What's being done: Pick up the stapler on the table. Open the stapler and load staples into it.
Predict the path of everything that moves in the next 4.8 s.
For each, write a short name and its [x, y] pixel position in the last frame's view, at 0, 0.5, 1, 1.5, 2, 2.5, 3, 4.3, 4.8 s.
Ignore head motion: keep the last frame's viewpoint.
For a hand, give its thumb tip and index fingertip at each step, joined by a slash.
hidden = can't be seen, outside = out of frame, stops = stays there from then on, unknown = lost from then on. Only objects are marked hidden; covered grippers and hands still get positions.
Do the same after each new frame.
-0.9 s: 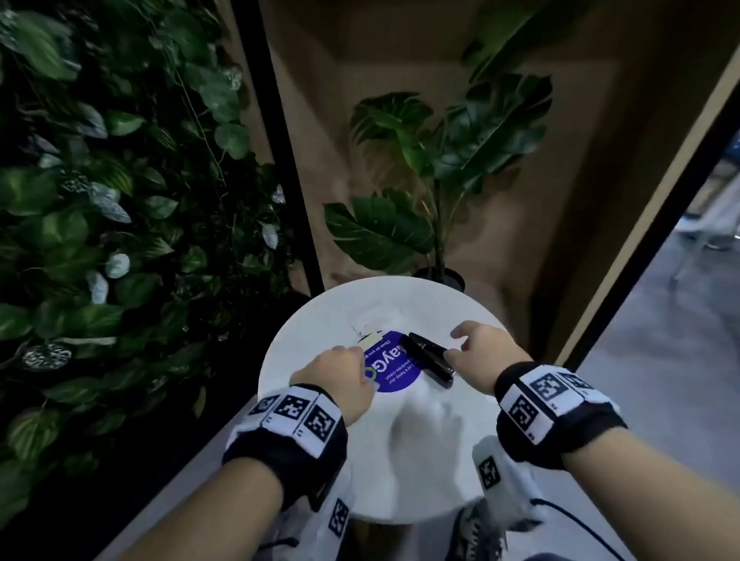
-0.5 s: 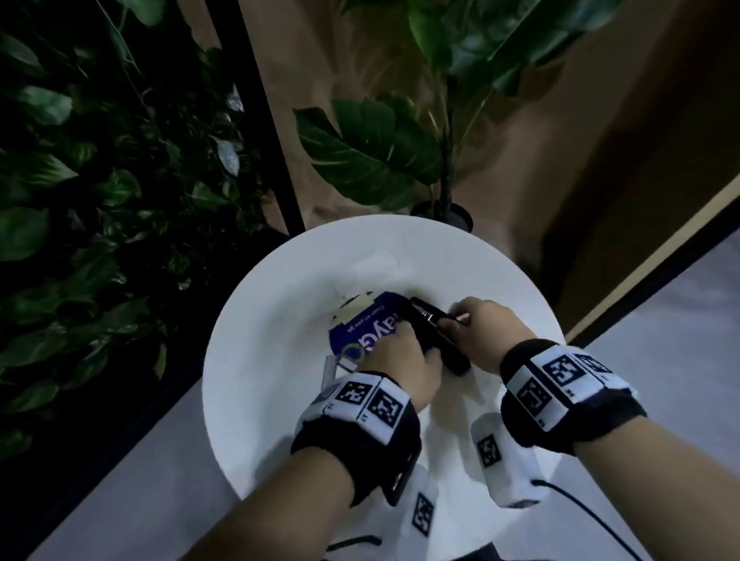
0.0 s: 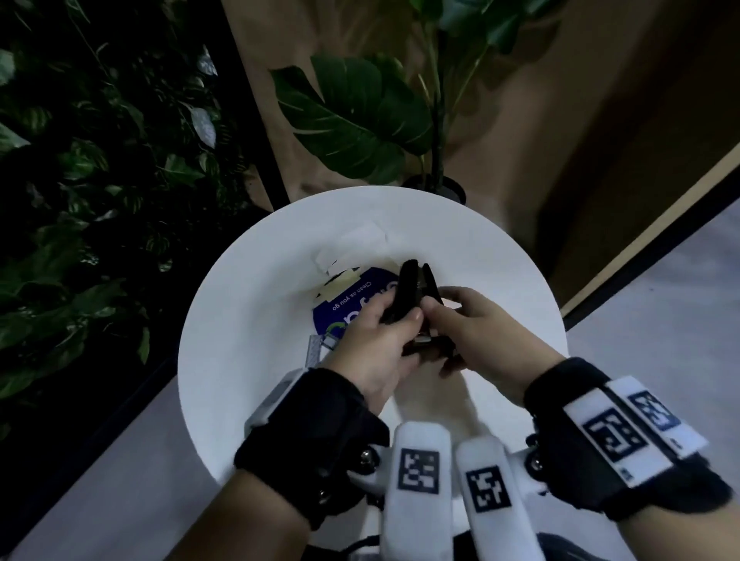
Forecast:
black stapler: [417, 305] [415, 335] [354, 324] [371, 315] [397, 304] stops
silver strip of staples: [313, 350] hidden hidden hidden [311, 353] [334, 336] [370, 356] [372, 349] [372, 343]
left hand: [421, 313]/[424, 285] [368, 326]/[380, 289] [348, 189]/[337, 229] [360, 208]/[344, 245] [336, 364]/[310, 326] [334, 330]/[350, 308] [373, 348]/[394, 326] [370, 336]/[375, 326] [367, 328]/[378, 316]
right hand: [419, 297]/[417, 296] [419, 326]/[392, 302] [373, 367]/[345, 340] [379, 364]/[358, 330] [387, 347]/[379, 302] [384, 346]/[371, 307] stops

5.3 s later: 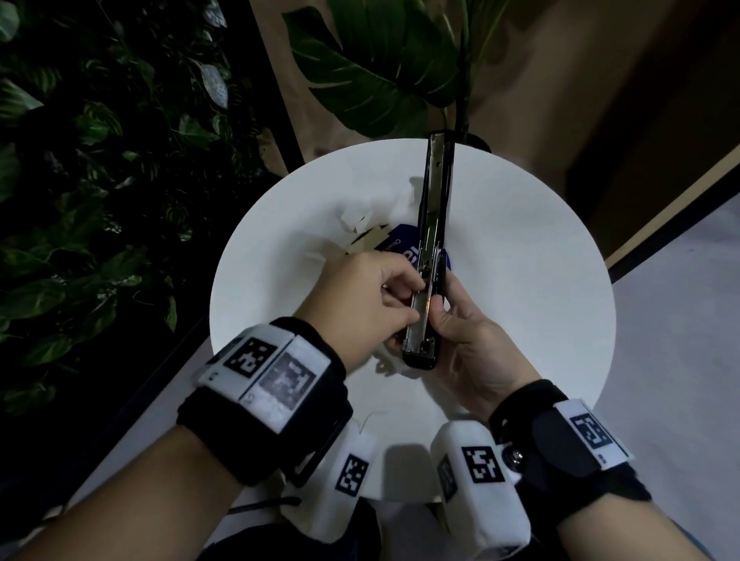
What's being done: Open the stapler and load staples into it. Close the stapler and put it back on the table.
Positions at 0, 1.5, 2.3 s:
black stapler: [430, 254] [425, 285] [400, 271]
left hand: [418, 313]/[432, 284] [418, 338]/[424, 257] [393, 296]/[395, 243]
right hand: [421, 301]/[406, 259] [423, 274]/[407, 265] [408, 291]/[413, 239]

